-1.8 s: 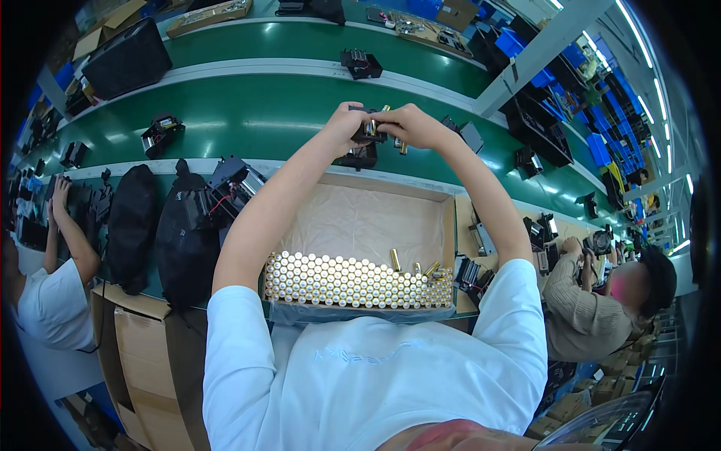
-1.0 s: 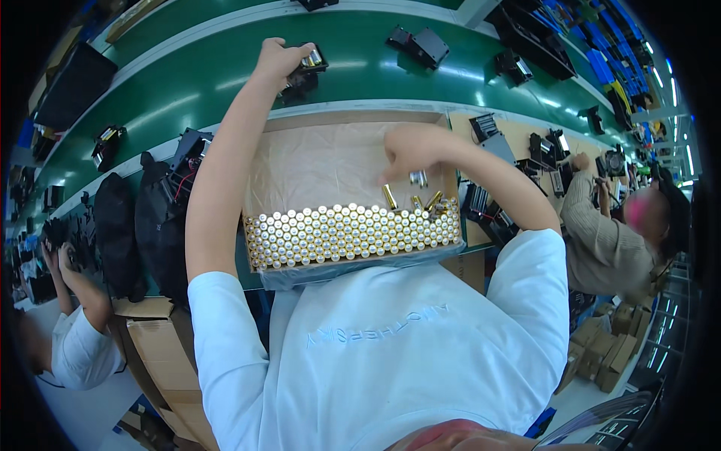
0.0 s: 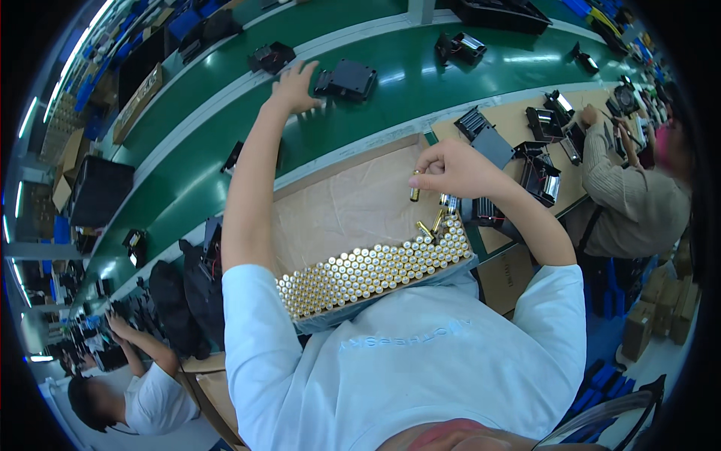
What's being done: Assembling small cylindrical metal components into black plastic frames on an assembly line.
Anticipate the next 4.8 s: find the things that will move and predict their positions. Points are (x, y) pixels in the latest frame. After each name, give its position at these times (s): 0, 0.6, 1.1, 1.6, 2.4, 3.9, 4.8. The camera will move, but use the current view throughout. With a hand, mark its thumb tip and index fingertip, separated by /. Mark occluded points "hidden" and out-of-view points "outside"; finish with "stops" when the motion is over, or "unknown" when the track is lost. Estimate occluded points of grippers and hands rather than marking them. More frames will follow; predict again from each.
black plastic frame: (347, 80) (347, 80) (315, 111) (303, 121) (295, 126) (263, 134) (263, 160)
black plastic frame: (461, 48) (461, 48) (461, 48) (461, 48) (461, 48) (461, 48) (310, 107)
handful of gold batteries: (428, 192) (458, 218) (435, 157) (313, 105) (306, 104) (276, 108) hidden
left hand: (311, 101)/(304, 68) (311, 88)/(324, 62) (305, 105)/(292, 97) (297, 96)/(287, 94) (300, 87)/(301, 89) (273, 112)/(257, 96) (290, 96)/(287, 82)
right hand: (419, 188)/(428, 188) (452, 206)/(454, 208) (430, 138)/(438, 146) (297, 93)/(315, 100) (291, 79)/(304, 76) (283, 98)/(286, 95) (468, 229)/(453, 223)

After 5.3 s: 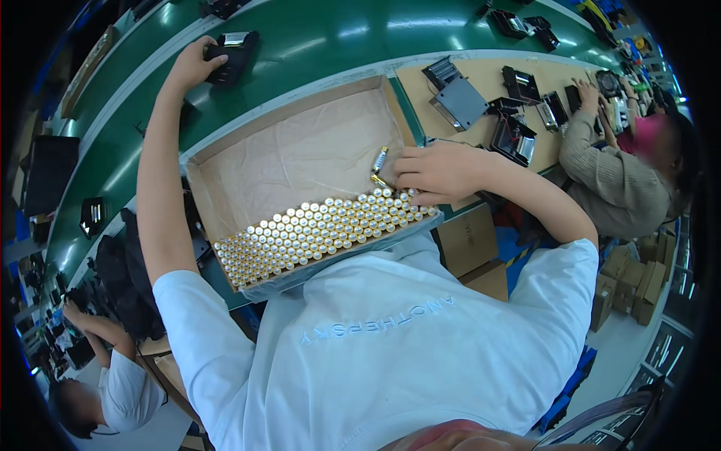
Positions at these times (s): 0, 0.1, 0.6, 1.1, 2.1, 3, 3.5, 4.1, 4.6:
black plastic frame: (231, 56) (236, 50) (287, 35) (325, 41) (281, 47) (223, 58) (215, 78) (205, 96) (99, 174)
handful of gold batteries: hidden hidden (403, 172) (342, 34) (307, 26) (288, 35) (274, 38) (245, 52) hidden
left hand: (219, 58)/(215, 43) (224, 51)/(218, 42) (287, 34)/(278, 17) (319, 9)/(320, 9) (296, 19)/(289, 13) (271, 37)/(247, 18) (281, 43)/(251, 23) (229, 42)/(222, 28) (277, 7)/outside
right hand: (414, 197)/(407, 181) (415, 197)/(413, 177) (400, 182)/(413, 163) (319, 21)/(347, 29) (284, 5)/outside (278, 28)/(295, 24) (255, 17)/(265, 11) (281, 63)/(274, 46) (354, 212)/(361, 198)

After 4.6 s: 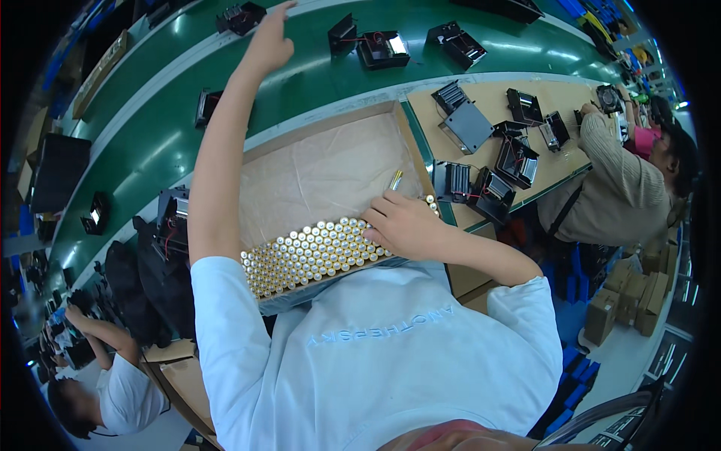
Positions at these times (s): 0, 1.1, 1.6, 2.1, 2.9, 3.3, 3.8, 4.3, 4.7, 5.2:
black plastic frame: (377, 47) (317, 56) (265, 82) (244, 87) (141, 173) stops
black plastic frame: (457, 44) (457, 44) (457, 44) (457, 44) (457, 44) (340, 63) (318, 64) (290, 73) stops
handful of gold batteries: hidden (329, 54) (306, 61) (293, 59) hidden hidden hidden hidden hidden hidden
handful of gold batteries: hidden hidden hidden hidden hidden (382, 169) (326, 46) (305, 48) (311, 52) (318, 57)
left hand: (293, 31)/(295, 8) (305, 28)/(317, 31) (287, 43)/(291, 45) (296, 53)/(283, 44) (255, 56)/(239, 39) (321, 49)/(309, 42) (308, 44)/(307, 43) (298, 39)/(293, 38) (295, 39)/(288, 37) (320, 48)/(301, 32)
right hand: (367, 231)/(373, 218) (311, 33)/(337, 45) (296, 60)/(317, 57) (271, 27)/(300, 29) (347, 109)/(351, 104) (387, 175)/(399, 169) (327, 46)/(338, 54) (309, 35)/(314, 46) (307, 43)/(314, 46) (296, 21)/(305, 23)

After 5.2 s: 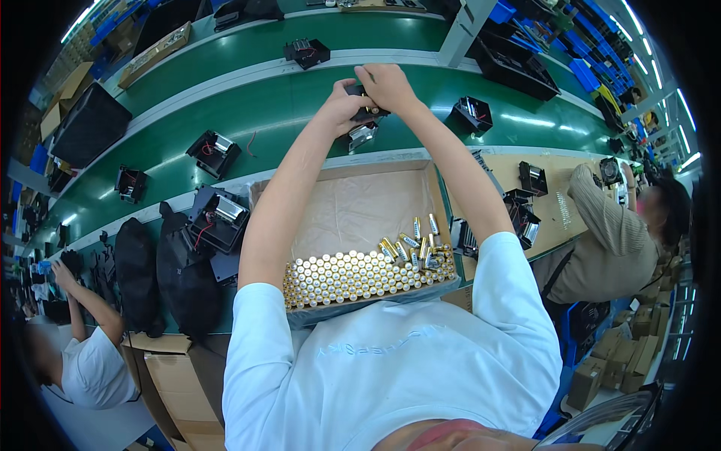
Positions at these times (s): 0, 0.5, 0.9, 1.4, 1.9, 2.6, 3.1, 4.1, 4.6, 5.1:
black plastic frame: (360, 118) (357, 116) (230, 150) stops
black plastic frame: (471, 115) (471, 115) (471, 115) (471, 115) (450, 107) (424, 99) (393, 105) (390, 114) (373, 118) (373, 118)
black plastic frame: (463, 236) (463, 236) (463, 236) (463, 236) (463, 236) (463, 236) (463, 236) (463, 236) (458, 239) (499, 231)
handful of gold batteries: hidden hidden (403, 242) (392, 240) (390, 239) (415, 92) (405, 103) (387, 108) (369, 111) (348, 116)
left hand: (374, 102)/(358, 83) (366, 107)/(352, 82) (330, 90)/(319, 74) (373, 110)/(375, 92) (389, 117)/(399, 97) (389, 97)/(389, 91) (380, 91)/(368, 82) (383, 114)/(374, 84) (403, 109)/(405, 88) (493, 215)/(509, 209)
right hand: (360, 72)/(365, 76) (370, 90)/(370, 89) (403, 247)/(415, 239) (395, 256)/(407, 247) (384, 244)/(393, 241) (403, 96)/(413, 102) (392, 107)/(394, 105) (385, 100)/(388, 91) (459, 251)/(455, 218) (501, 243)/(514, 199)

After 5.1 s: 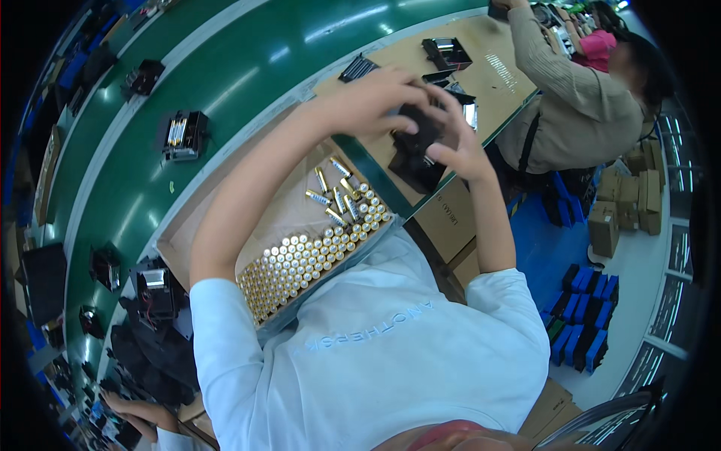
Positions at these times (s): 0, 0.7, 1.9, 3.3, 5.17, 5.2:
black plastic frame: (418, 141) hidden (246, 67) (223, 92) (173, 141) (173, 141)
black plastic frame: hidden hidden outside outside (302, 26) (304, 27)
handful of gold batteries: hidden hidden hidden (232, 65) (344, 87) (346, 82)
left hand: (403, 123)/(421, 107) outside (239, 59)/(233, 51) (227, 60)/(221, 57) (288, 29)/(291, 13) (292, 31)/(291, 17)
right hand: (427, 153)/(424, 91) (320, 252)/(316, 228) (280, 246)/(291, 235) (233, 72)/(243, 53) (324, 81)/(324, 82) (324, 68)/(325, 69)

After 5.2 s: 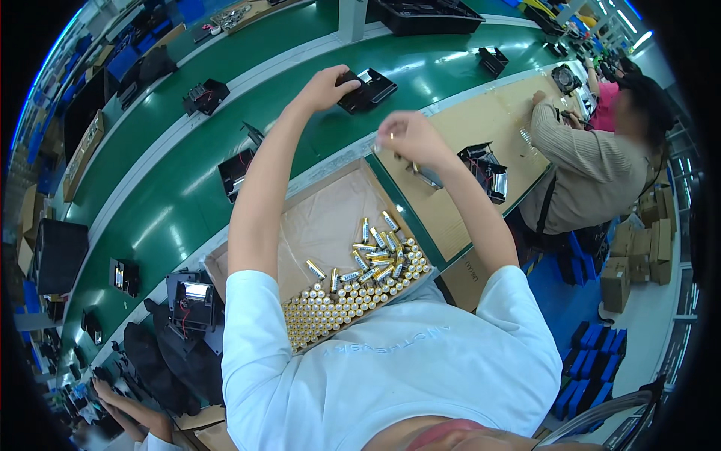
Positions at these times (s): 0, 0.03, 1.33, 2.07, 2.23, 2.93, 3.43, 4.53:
black plastic frame: (366, 90) (368, 92) (341, 117) (335, 117) (325, 118) (308, 123) (298, 125) (238, 167)
handful of gold batteries: (400, 152) (401, 148) (329, 104) (336, 107) (334, 111) (315, 114) (299, 114) (228, 165)
left hand: (350, 90)/(353, 75) (353, 92)/(352, 78) (328, 96)/(318, 94) (338, 106)/(318, 96) (330, 111)/(309, 100) (320, 119)/(294, 100) (306, 122)/(278, 103) (336, 111)/(341, 86)
right hand: (384, 145)/(383, 146) (384, 133)/(384, 134) (336, 102)/(335, 95) (318, 73)/(326, 74) (332, 99)/(348, 100) (288, 77)/(299, 85) (297, 102)/(299, 111) (385, 238)/(397, 231)

